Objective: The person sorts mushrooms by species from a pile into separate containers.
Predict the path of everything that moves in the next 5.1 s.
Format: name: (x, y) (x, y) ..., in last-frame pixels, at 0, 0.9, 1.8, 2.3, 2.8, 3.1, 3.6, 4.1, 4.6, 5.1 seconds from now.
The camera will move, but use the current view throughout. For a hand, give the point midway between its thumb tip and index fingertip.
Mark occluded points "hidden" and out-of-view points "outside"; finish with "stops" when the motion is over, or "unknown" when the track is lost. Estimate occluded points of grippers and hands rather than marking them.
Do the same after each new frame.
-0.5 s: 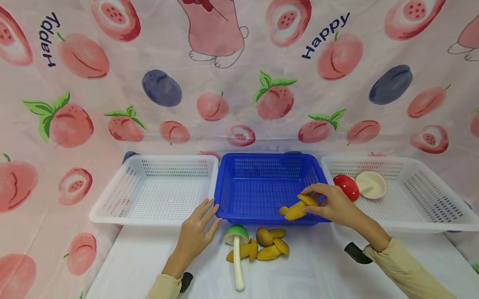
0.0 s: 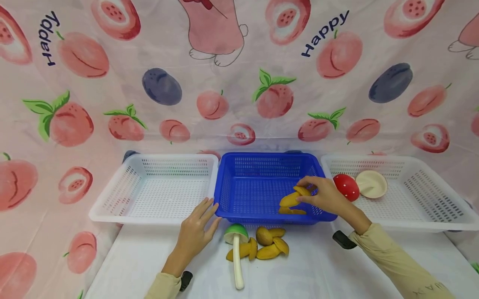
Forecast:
yellow toy mushroom: (243, 250) (243, 250) (243, 250) (243, 250) (243, 250) (247, 246) (247, 249) (247, 252) (248, 250) (252, 246)
green-capped toy mushroom with long white stem: (237, 252) (237, 252) (237, 252) (237, 252) (237, 252) (237, 247) (237, 239) (241, 239) (243, 238) (249, 254)
right hand: (297, 194) (294, 194) (313, 189) (327, 196) stops

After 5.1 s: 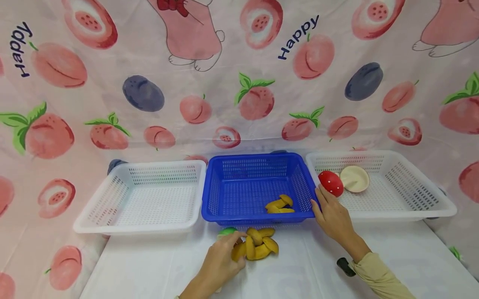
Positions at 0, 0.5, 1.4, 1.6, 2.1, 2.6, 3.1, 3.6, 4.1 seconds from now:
yellow toy mushroom: (242, 250) (239, 237) (240, 202) (238, 199) (235, 198) (235, 204) (235, 209) stops
left hand: (246, 247) (243, 233) (243, 200) (242, 198) (240, 197) (237, 202) (235, 203) (238, 201) (241, 202)

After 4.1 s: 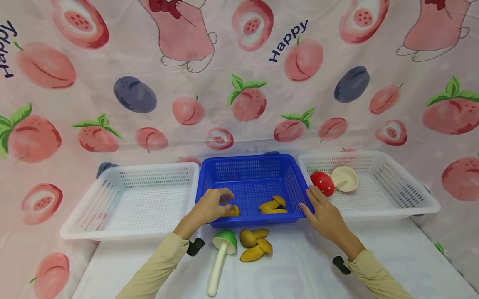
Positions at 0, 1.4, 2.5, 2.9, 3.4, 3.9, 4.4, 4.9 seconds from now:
yellow toy mushroom: (257, 251) (257, 251) (262, 249) (262, 251) (265, 255) (268, 244) (260, 223) (255, 209)
left hand: (235, 203) (251, 231) (261, 249) (258, 248) (265, 254) (270, 244) (263, 223) (259, 207)

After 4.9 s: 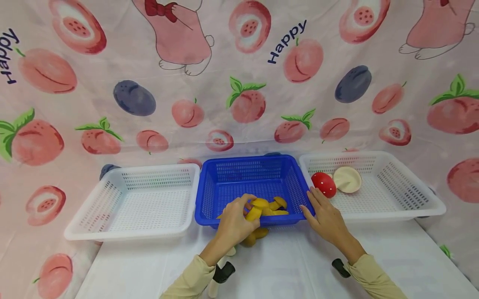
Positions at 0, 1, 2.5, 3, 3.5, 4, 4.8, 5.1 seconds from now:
yellow toy mushroom: (255, 211) (256, 197) (257, 204) (253, 207) stops
left hand: (259, 209) (260, 196) (260, 203) (261, 209) (260, 218) (259, 231) (255, 241) (255, 237)

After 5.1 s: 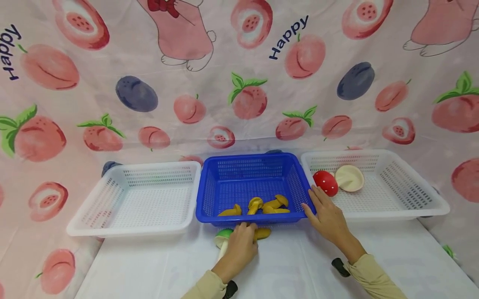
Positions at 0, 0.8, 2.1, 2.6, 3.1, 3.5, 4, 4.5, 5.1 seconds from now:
yellow toy mushroom with brown cap: (258, 234) (265, 242) (254, 221) (244, 209) (236, 202) (232, 199) (229, 198) (229, 197) (230, 203)
left hand: (256, 235) (262, 245) (252, 223) (243, 211) (236, 203) (231, 201) stops

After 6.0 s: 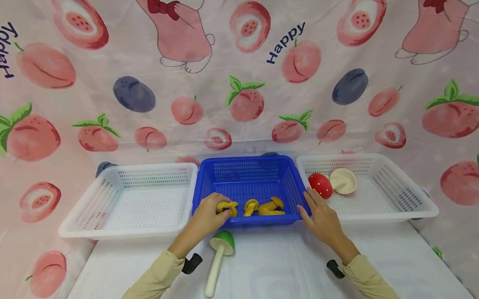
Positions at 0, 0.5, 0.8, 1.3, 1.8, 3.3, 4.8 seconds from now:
green-capped toy mushroom with long white stem: (218, 259) (218, 259) (217, 259) (219, 259) (211, 260) (178, 224) (167, 197)
left hand: (232, 207) (226, 231) (224, 249) (223, 264) (216, 265) (180, 229) (171, 198)

